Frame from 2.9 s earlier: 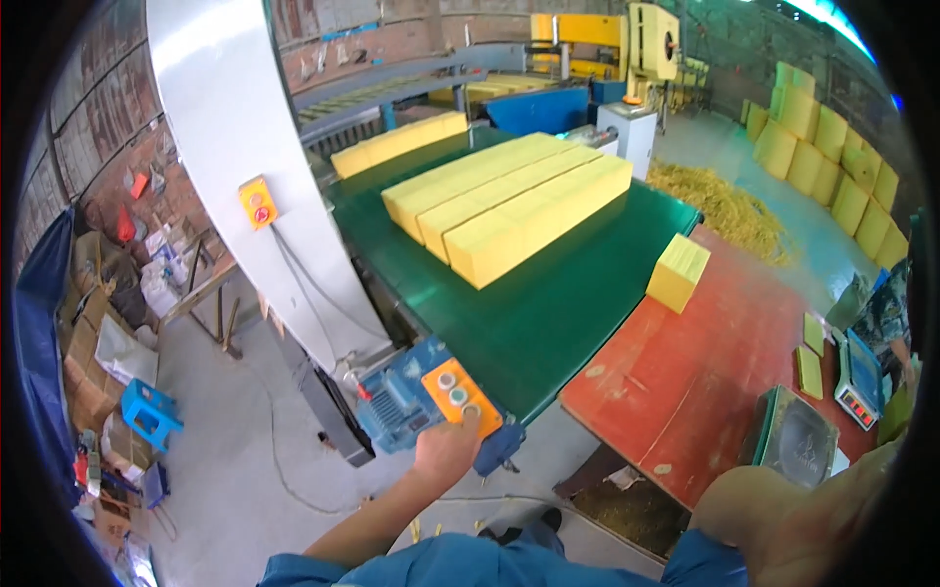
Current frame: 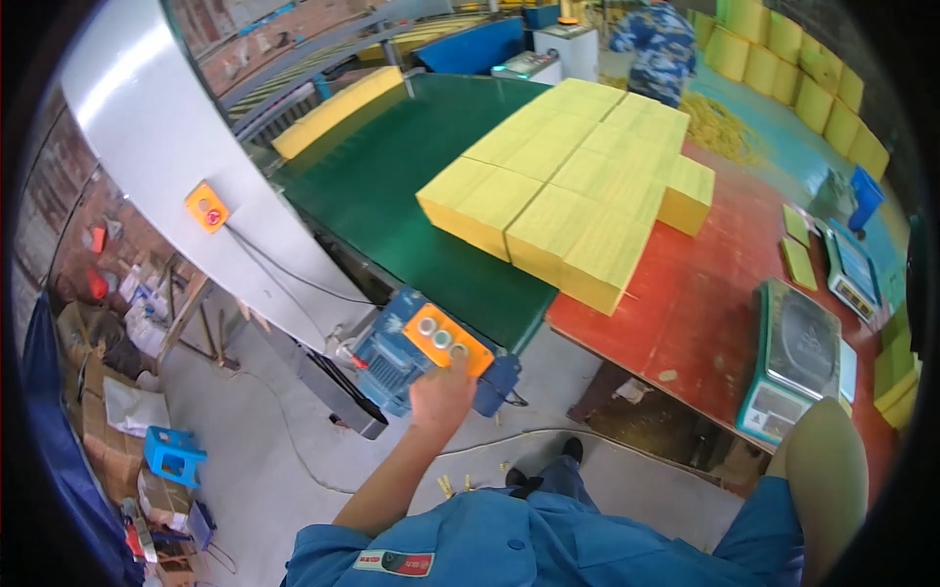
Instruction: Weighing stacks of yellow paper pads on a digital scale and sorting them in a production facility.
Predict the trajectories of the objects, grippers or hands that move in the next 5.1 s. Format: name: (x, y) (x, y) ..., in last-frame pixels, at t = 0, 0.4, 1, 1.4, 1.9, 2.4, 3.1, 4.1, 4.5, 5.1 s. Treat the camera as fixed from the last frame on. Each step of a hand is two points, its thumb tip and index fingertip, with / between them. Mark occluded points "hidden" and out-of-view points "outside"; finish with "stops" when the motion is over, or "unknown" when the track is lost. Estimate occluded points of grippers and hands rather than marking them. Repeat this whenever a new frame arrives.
yellow paper stack: (599, 271) (599, 271) (599, 271) (599, 271) (621, 314) (622, 389) (741, 323) (810, 339) (818, 335) (818, 335)
yellow paper stack: (623, 217) (623, 217) (623, 217) (623, 217) (623, 217) (623, 217) (623, 217) (646, 258) (662, 243) (653, 264)
left hand: (472, 378)/(458, 351) (454, 379)/(443, 354) (447, 365)/(434, 344) (474, 349)/(457, 332) (681, 283)/(683, 261) (680, 378)/(694, 344) (766, 326)/(769, 318) (713, 241)/(689, 211) (711, 267)/(697, 228) (722, 259)/(711, 224)

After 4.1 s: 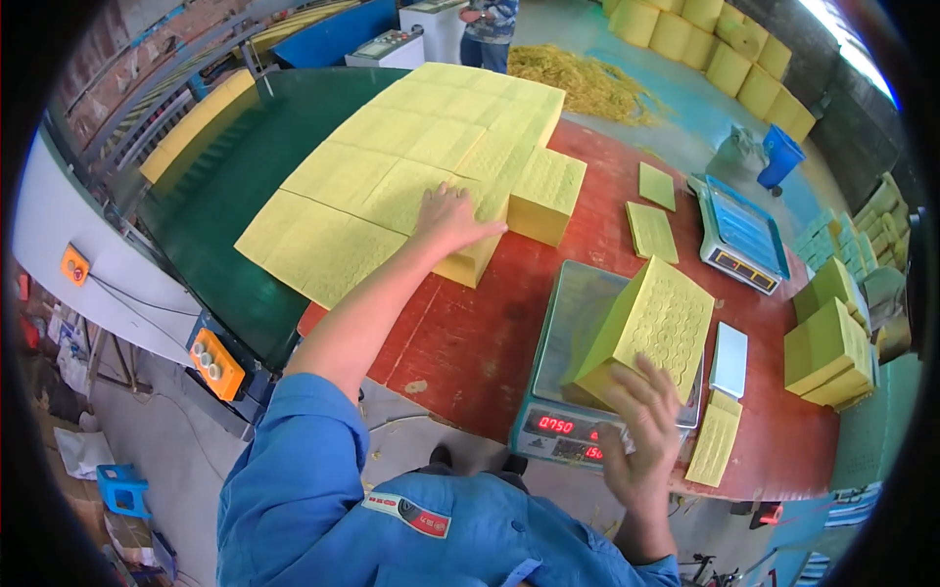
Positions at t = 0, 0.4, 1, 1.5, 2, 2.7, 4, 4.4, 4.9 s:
yellow paper stack: (646, 338) (651, 336) (651, 336) (651, 336) (651, 336) (651, 336) (651, 336) (651, 336) (624, 364)
yellow paper stack: (470, 239) (474, 226) (468, 245) (420, 373) (414, 412) (433, 446) (694, 310) (697, 306) (686, 288)
left hand: (492, 223)/(463, 191) (492, 253)/(477, 208) (510, 242)/(497, 201) (416, 430)/(435, 410) (370, 409)/(397, 395) (359, 417)/(388, 403) (683, 234)/(672, 242) (691, 230)/(673, 239) (625, 289)/(627, 279)
right hand: (602, 424)/(609, 391) (504, 406)/(503, 379) unknown

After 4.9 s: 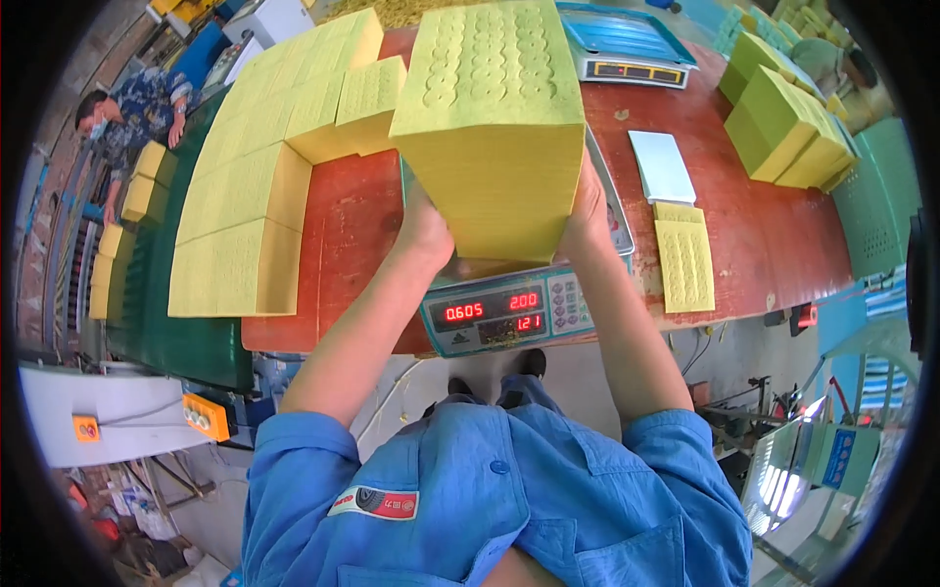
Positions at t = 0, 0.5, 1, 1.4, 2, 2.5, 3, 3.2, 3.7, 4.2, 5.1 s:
yellow paper stack: (504, 223) (518, 195) (521, 170) stops
yellow paper stack: (492, 110) (507, 95) (517, 98) stops
thin bunch of yellow paper sheets: (684, 264) (684, 264) (684, 264) (684, 264) (684, 264) (682, 258) (683, 247) (683, 247) (685, 245) (696, 304) (730, 300)
left hand: (442, 149)/(461, 139) (441, 153)/(446, 139) (359, 374)/(365, 362) (369, 375)/(379, 365) (615, 343)/(623, 337) (676, 315)/(689, 291) (680, 292)/(683, 286) (681, 296)/(684, 288) (683, 290)/(683, 285) (686, 345)/(698, 317) (663, 299)/(663, 279)
right hand: (580, 135)/(554, 123) (589, 141)/(563, 132) (632, 339)/(599, 325) (613, 370)/(579, 361) (662, 342)/(637, 337) (719, 339)/(708, 330) (713, 329)/(704, 320) (711, 326)/(702, 318) (713, 327)/(704, 318) (705, 325)/(693, 315) (722, 311)/(718, 295)

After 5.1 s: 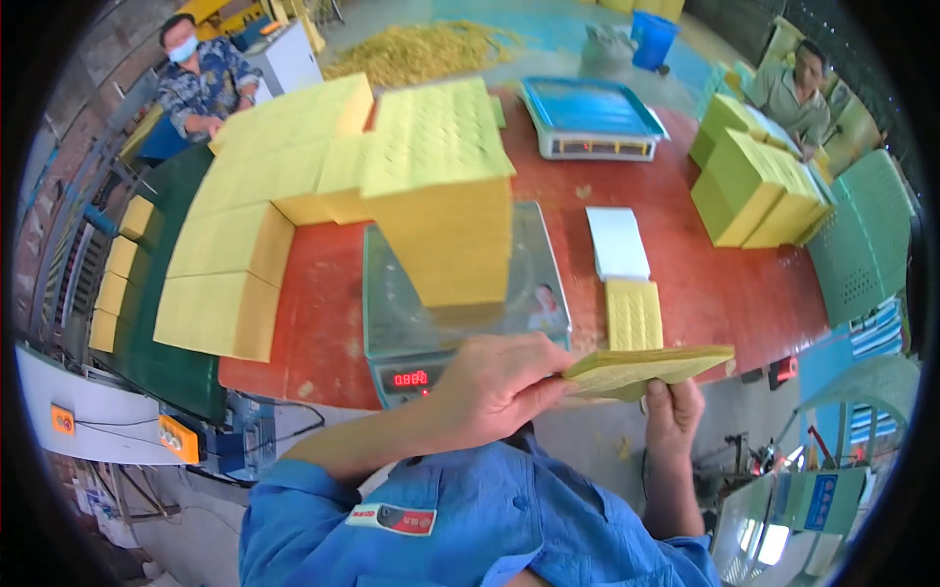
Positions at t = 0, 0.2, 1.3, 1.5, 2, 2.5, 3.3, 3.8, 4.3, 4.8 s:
yellow paper stack: (441, 191) (441, 191) (441, 191) (441, 191) (441, 191) (441, 191) (441, 191) (441, 191) (441, 191) (410, 187)
thin bunch of yellow paper sheets: (646, 370) (556, 186) (436, 127) (435, 127) (428, 126) (428, 126) (428, 126) (428, 126) (428, 126) (408, 149)
left hand: (564, 374)/(563, 356) (449, 200)/(431, 214) (380, 113)/(374, 138) (382, 113)/(375, 141) (266, 523)/(273, 506) outside/(339, 578) outside (255, 322)/(305, 289) (359, 95)/(385, 109) (387, 144)/(396, 150)
right hand: (648, 378)/(644, 362) (614, 252)/(609, 217) (487, 118)/(492, 96) (489, 122)/(493, 103) (549, 202)/(513, 181) (651, 461)/(482, 420) (684, 468)/(572, 395) (623, 254)/(583, 217) (520, 142)/(509, 127) (471, 160)/(450, 171)

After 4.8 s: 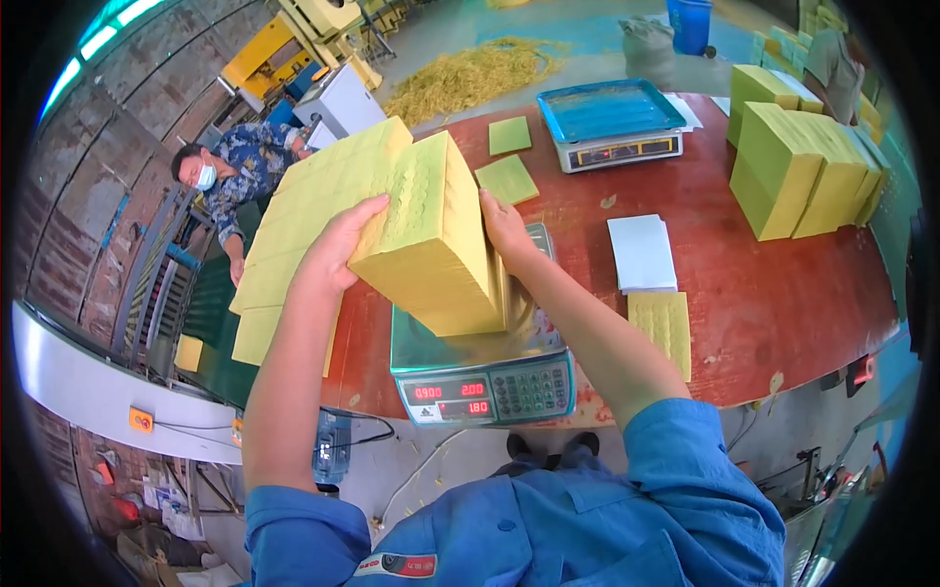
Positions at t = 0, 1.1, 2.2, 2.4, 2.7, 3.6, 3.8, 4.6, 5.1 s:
yellow paper stack: (470, 298) (524, 353) (733, 224) (737, 225) (726, 209) stops
yellow paper stack: (419, 227) (469, 289) (735, 161) stops
thin bunch of yellow paper sheets: (404, 198) (434, 264) (738, 140) (744, 137) hidden hidden hidden hidden hidden
yellow paper stack: (394, 214) (394, 214) (394, 214) (394, 214) (394, 214) (413, 213) (420, 218) (380, 358) (368, 416)
left hand: (384, 197)/(400, 198) (403, 260)/(442, 259) (725, 140)/(724, 155) (735, 143)/(740, 158) (720, 161)/(673, 144) (400, 186)/(390, 175) (420, 191)/(410, 179) (370, 337)/(364, 309) (334, 420)/(329, 398)
right hand: (484, 192)/(474, 202) (566, 363)/(553, 360) (752, 260)/(748, 249) (742, 264)/(741, 249) (726, 270)/(719, 256) (387, 428)/(383, 412) (395, 426)/(390, 411) (410, 456)/(408, 439) (395, 439)/(393, 427)

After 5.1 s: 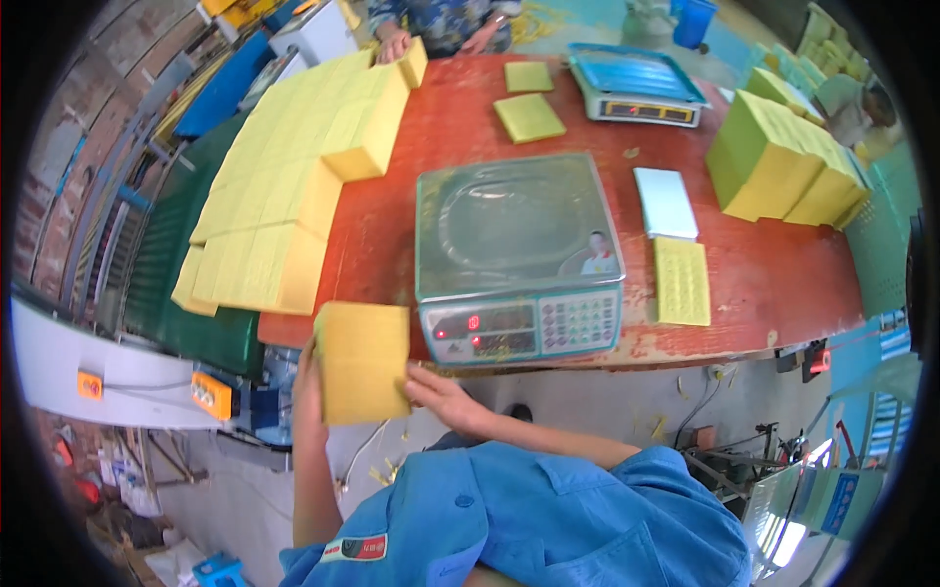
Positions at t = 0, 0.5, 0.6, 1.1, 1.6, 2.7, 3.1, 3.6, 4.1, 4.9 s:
yellow paper stack: (363, 362) (499, 183) (516, 189) (505, 201) stops
yellow paper stack: (357, 142) (357, 142) (357, 142) (357, 142) (368, 149) (370, 231) (337, 319) (375, 330) (362, 350) (432, 121)
left hand: (330, 368)/(320, 341) (450, 201)/(471, 187) (460, 203)/(489, 198) (352, 149)/(349, 143) (383, 137)/(358, 114) (398, 223)/(377, 176) (374, 357)/(382, 305) (336, 369)/(371, 359) (328, 363)/(342, 342) (349, 130)/(399, 105)
right hand: (405, 387)/(394, 374) (507, 204)/(512, 158) (515, 188)/(517, 151) (497, 222)/(497, 177) (381, 285)/(378, 260) (389, 360)/(378, 336) (349, 312)/(334, 283) (344, 310)/(375, 299) (362, 335)/(395, 325) (531, 144)/(519, 141)

